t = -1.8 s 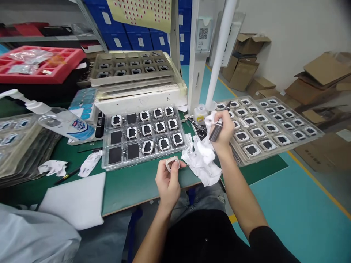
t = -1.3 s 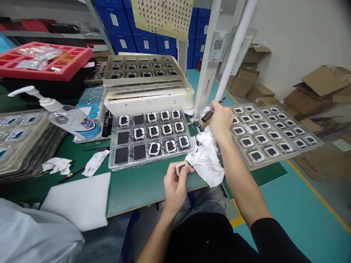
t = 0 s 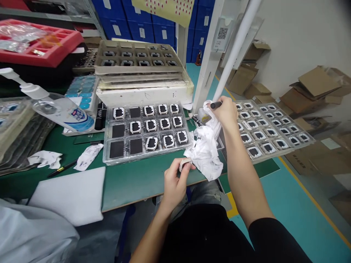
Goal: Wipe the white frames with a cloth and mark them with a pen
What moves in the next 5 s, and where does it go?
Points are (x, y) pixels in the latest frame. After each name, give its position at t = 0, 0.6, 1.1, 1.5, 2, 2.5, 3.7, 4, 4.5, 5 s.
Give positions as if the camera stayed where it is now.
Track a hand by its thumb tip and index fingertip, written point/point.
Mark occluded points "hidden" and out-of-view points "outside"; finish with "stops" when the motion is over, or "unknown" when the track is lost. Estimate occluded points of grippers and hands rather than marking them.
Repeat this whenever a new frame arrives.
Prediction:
white watch frame: (185, 164) (186, 163) (186, 164) (185, 164) (186, 163) (185, 165) (194, 147) (190, 141) (209, 173) (201, 176)
stained white wiping cloth: (207, 146) (206, 147) (205, 147) (204, 147) (204, 146) (203, 147) (211, 155) (210, 157) (210, 156) (206, 155)
black marker pen: (220, 104) (219, 103) (219, 103) (219, 104) (218, 104) (216, 105) (231, 129) (231, 136) (232, 158) (229, 165)
left hand: (188, 163)/(192, 166) (189, 163)/(192, 167) (190, 164)/(192, 166) (190, 164)/(192, 166) (190, 164)/(192, 166) (189, 164)/(190, 166) (199, 149)/(201, 148) (197, 142)/(197, 140) (203, 171)/(213, 170) (198, 174)/(206, 170)
right hand: (208, 105)/(216, 106) (208, 106)/(216, 106) (208, 105)/(216, 105) (208, 106)/(214, 105) (208, 106)/(214, 105) (212, 107)/(214, 104) (209, 132)/(210, 128) (205, 146)/(207, 135) (215, 162)/(218, 153) (212, 163)/(219, 164)

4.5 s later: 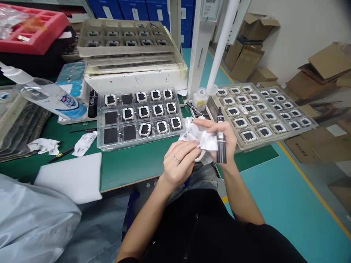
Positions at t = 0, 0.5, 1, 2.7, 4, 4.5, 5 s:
white watch frame: (200, 155) (191, 158) (199, 164) (181, 147) stops
stained white wiping cloth: (199, 137) (196, 138) (198, 138) hidden (192, 137) stops
black marker pen: (221, 138) (220, 147) (222, 148) hidden (211, 146) (204, 147) (203, 148)
left hand: (194, 154)/(203, 152) (189, 157)/(195, 152) (194, 162)/(201, 160) (187, 143)/(187, 145) (190, 143)/(189, 148) (189, 145)/(190, 149) (187, 146)/(189, 148)
right hand: (202, 142)/(208, 135) (203, 145)/(209, 146) (206, 147)/(210, 141) unknown

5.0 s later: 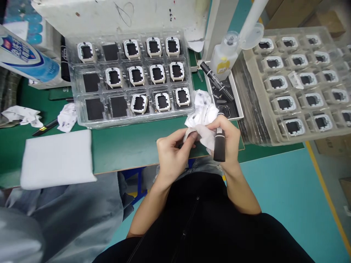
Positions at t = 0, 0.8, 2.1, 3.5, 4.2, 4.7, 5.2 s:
black marker pen: (219, 140) (215, 141) (212, 142) (226, 137) (233, 136) (219, 139) (235, 135)
left hand: (197, 133)/(198, 136) (200, 133)/(200, 136) (200, 133)/(198, 136) (201, 135)/(201, 135) (200, 136)/(200, 135) (199, 135)/(198, 134) (193, 134)/(191, 134)
right hand: (195, 129)/(208, 137) (199, 130)/(208, 135) (197, 131)/(209, 138) (206, 131)/(217, 132) (206, 131)/(223, 131) (200, 133)/(215, 135) (214, 128)/(222, 126)

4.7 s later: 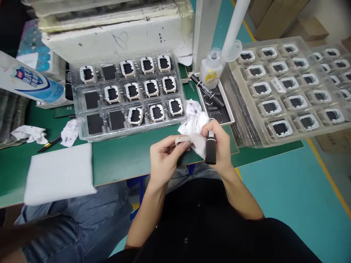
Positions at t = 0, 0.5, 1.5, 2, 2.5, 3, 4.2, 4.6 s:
white watch frame: (183, 141) (178, 141) (171, 143) (184, 141) (186, 143) stops
stained white wiping cloth: (194, 126) (200, 128) (200, 130) (200, 131) (196, 129) stops
black marker pen: (211, 144) (224, 139) (224, 145) (225, 151) (215, 145) stops
left hand: (192, 142)/(191, 140) (185, 141)/(184, 141) (175, 141)/(176, 143) (192, 142)/(192, 145) (194, 145)/(194, 145) (195, 145)/(193, 148) (193, 142)/(194, 148) (191, 143)/(195, 146)
right hand: (192, 139)/(206, 140) (203, 134)/(212, 132) (204, 146)/(204, 136) (197, 140)/(212, 147) (190, 148)/(207, 147) (189, 148)/(208, 146) (194, 142)/(210, 147) (190, 143)/(210, 147)

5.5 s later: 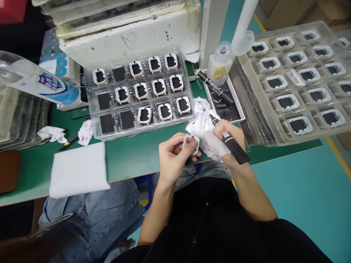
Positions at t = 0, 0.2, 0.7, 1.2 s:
right hand: (200, 136)/(222, 143) (196, 141)/(216, 147) (203, 136)/(219, 144) (203, 143)/(218, 145)

